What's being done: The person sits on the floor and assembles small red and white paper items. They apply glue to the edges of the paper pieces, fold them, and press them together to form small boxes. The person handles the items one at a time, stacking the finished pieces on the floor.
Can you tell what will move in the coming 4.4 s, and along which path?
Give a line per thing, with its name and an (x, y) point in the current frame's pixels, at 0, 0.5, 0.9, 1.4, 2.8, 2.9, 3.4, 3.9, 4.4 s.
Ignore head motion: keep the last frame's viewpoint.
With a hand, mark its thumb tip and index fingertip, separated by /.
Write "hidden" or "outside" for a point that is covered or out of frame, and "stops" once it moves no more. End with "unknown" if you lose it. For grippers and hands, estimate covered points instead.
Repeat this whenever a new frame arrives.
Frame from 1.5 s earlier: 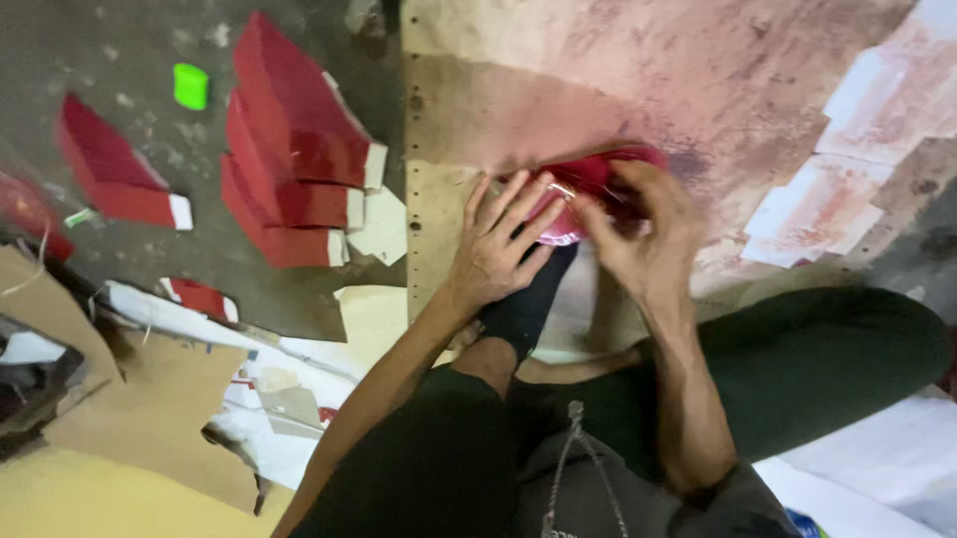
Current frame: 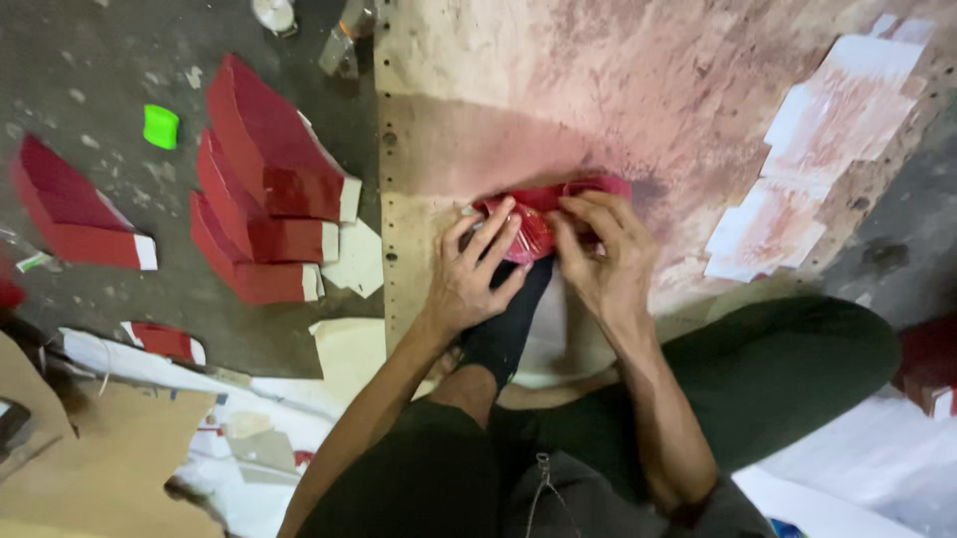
red and white paper box: (550, 214) (549, 192) (548, 200) (552, 180) (545, 199) (550, 202) (553, 191) stops
left hand: (523, 256)/(514, 208) (524, 260)/(517, 214) (521, 254)/(510, 206) (517, 256)/(506, 210) (513, 254)/(498, 206) (515, 257)/(505, 214) (505, 251)/(498, 214) stops
right hand: (555, 211)/(574, 184) (552, 212)/(568, 183) (551, 215)/(567, 184) (541, 208)/(558, 181) (523, 217)/(544, 192) (524, 222)/(552, 182) (524, 214)/(546, 177) (528, 211)/(543, 175) (526, 218)/(542, 184)

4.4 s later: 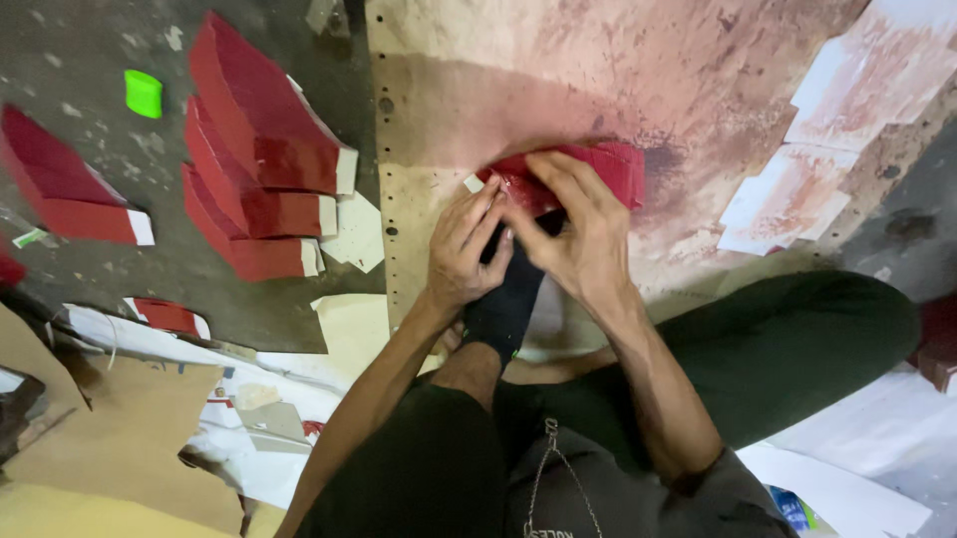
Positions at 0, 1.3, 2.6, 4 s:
red and white paper box: (562, 176) (580, 183) (538, 214) (556, 213)
left hand: (508, 237)/(503, 203) (552, 247)/(553, 183) (557, 228)/(568, 215) (570, 229)/(524, 139)
right hand: (531, 204)/(548, 168) (503, 216)/(498, 202) (575, 215)/(565, 205) (607, 273)/(656, 141)

